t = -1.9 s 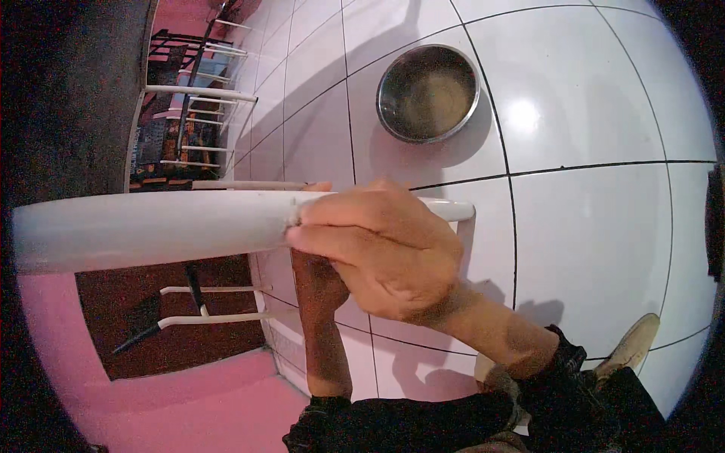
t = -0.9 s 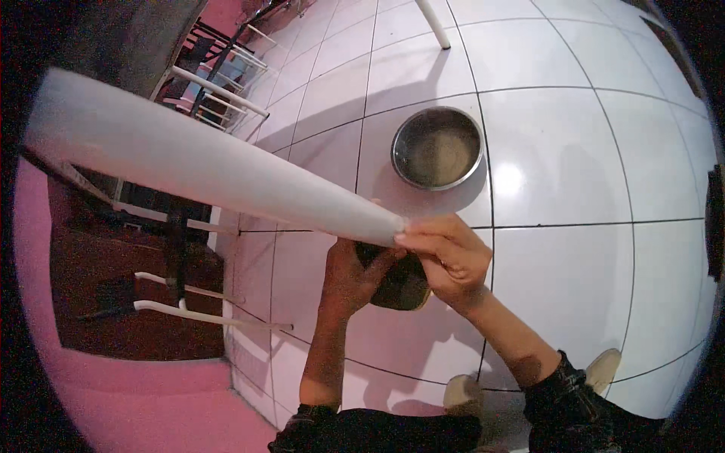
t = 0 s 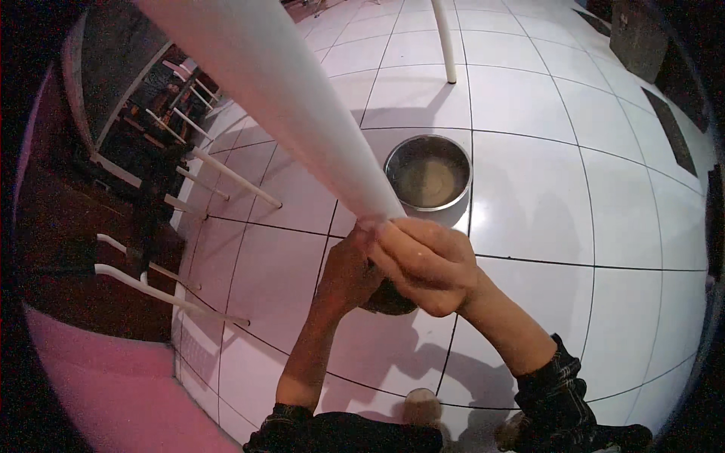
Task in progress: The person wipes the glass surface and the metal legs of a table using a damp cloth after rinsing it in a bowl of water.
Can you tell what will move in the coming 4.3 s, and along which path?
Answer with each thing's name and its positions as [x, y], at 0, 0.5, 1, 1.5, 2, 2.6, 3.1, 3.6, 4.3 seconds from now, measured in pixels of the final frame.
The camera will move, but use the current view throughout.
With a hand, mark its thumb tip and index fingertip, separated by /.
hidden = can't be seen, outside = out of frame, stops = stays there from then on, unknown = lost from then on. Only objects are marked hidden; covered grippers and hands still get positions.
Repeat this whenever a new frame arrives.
brown cloth with yellow trim: [387, 299] [392, 293] [400, 288] [406, 285] [414, 286] [414, 285] [415, 283] [418, 286] [418, 328]
small grey scrap of sandpaper: [372, 230] [363, 199] [368, 209] [369, 201] hidden hidden hidden hidden [397, 233]
left hand: [392, 254]/[376, 218] [397, 251]/[382, 208] [407, 251]/[389, 212] [416, 244]/[400, 202] [420, 244]/[402, 203] [419, 240]/[403, 202] [419, 239]/[403, 199] [420, 248]/[394, 213] [411, 306]/[402, 296]
right hand: [391, 250]/[374, 244] [380, 228]/[368, 224] [385, 220]/[362, 225] [401, 219]/[352, 203] [354, 97]/[285, 93] outside [331, 30]/[256, 28] [404, 149]/[319, 115] [418, 253]/[391, 248]

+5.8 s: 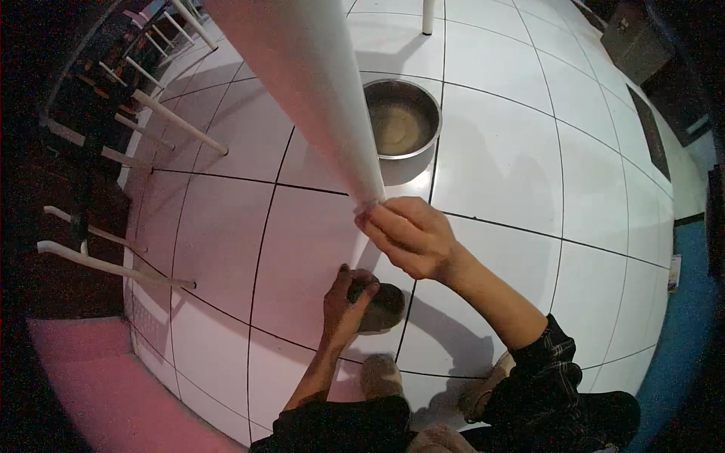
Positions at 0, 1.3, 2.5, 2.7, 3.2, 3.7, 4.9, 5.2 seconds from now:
brown cloth with yellow trim: [379, 307] [382, 316] [329, 305] [312, 305] [332, 253] [322, 252] hidden hidden
small grey scrap of sandpaper: [366, 208] [353, 188] [358, 175] [388, 197] [373, 208] [363, 208] [382, 224] [379, 234]
left hand: [373, 285]/[366, 277] [375, 292]/[366, 283] [311, 275]/[307, 257] [317, 266]/[303, 208] [333, 206]/[318, 157] [308, 205]/[285, 157] unknown
right hand: [376, 227]/[365, 219] [361, 211]/[359, 201] [374, 184]/[373, 172] [384, 196]/[380, 186] [376, 223]/[383, 211] [365, 233]/[370, 217] [383, 227]/[385, 223] [380, 235]/[381, 233]

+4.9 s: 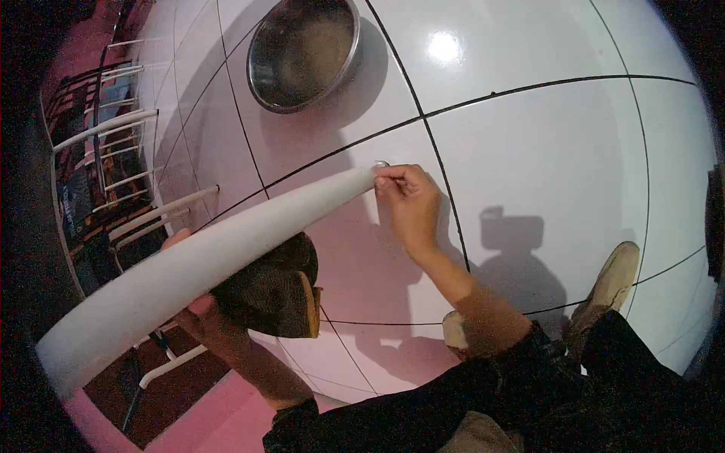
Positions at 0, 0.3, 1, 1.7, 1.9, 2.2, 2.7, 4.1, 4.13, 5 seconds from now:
brown cloth with yellow trim: hidden hidden [278, 281] [214, 336] [234, 347] [262, 210] [382, 174] [364, 204] [365, 204] [166, 300]
small grey scrap of sandpaper: [377, 171] [384, 181] [393, 169] [423, 168] [430, 168] [444, 162] [468, 140] [507, 136] stops
right hand: [380, 174]/[380, 168] [387, 182]/[388, 176] [397, 171]/[397, 163] [425, 169]/[423, 162] [434, 169]/[433, 159] [448, 165]/[447, 155] [472, 143]/[470, 134] [515, 135]/[512, 127] [515, 135]/[512, 127] [515, 142]/[511, 130]

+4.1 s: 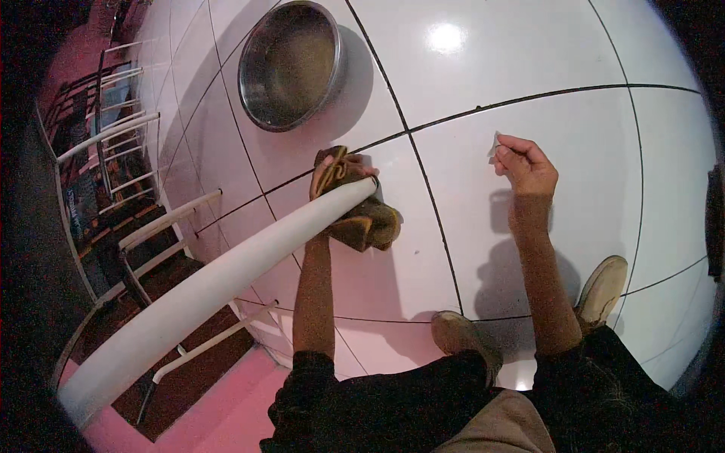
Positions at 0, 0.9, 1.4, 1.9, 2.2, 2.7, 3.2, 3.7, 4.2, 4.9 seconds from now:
brown cloth with yellow trim: [357, 210] [178, 317] [245, 253] [103, 303] [200, 320] [217, 292] [270, 211] [260, 190] [246, 241] [230, 293]
steel bowl: [290, 66] [290, 66] [290, 66] [290, 66] [290, 66] [290, 66] [290, 66] [339, 84] [440, 136] [460, 167]
small grey scrap of sandpaper: [494, 147] [486, 159] [394, 51] [316, 57] [337, 79] [275, 58] hidden hidden hidden hidden
left hand: [322, 157]/[356, 154] [118, 346]/[97, 282] [175, 210]/[213, 171] [74, 365]/[58, 318] [157, 334]/[160, 277] [212, 292]/[205, 245] [264, 165]/[275, 159] [241, 166]/[262, 157] [209, 200]/[221, 178] [199, 279]/[198, 239]
right hand: [500, 147]/[499, 138] [493, 162]/[491, 148] [419, 52]/[412, 20] [326, 53]/[330, 34] [343, 78]/[348, 68] [283, 57]/[278, 50] [323, 84]/[325, 83] [381, 92]/[382, 91] [470, 159]/[473, 150] [473, 171]/[472, 164]

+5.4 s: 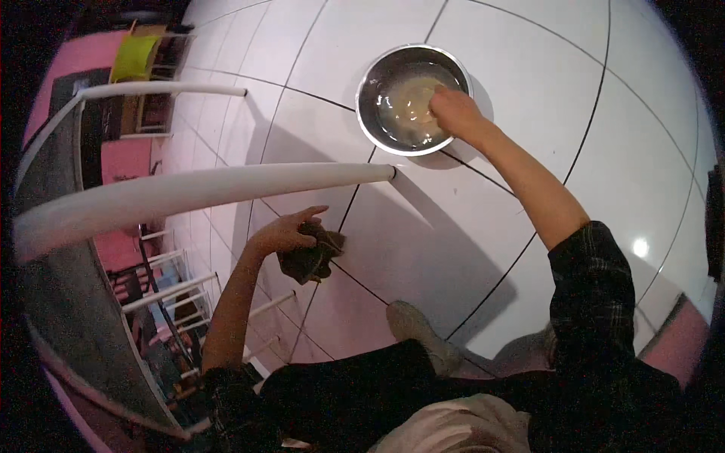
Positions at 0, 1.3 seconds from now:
steel bowl: [413, 100] [405, 115]
left hand: [313, 244]/[325, 206] [304, 256]/[309, 212]
right hand: [441, 111]/[438, 108] [407, 99]/[410, 96]

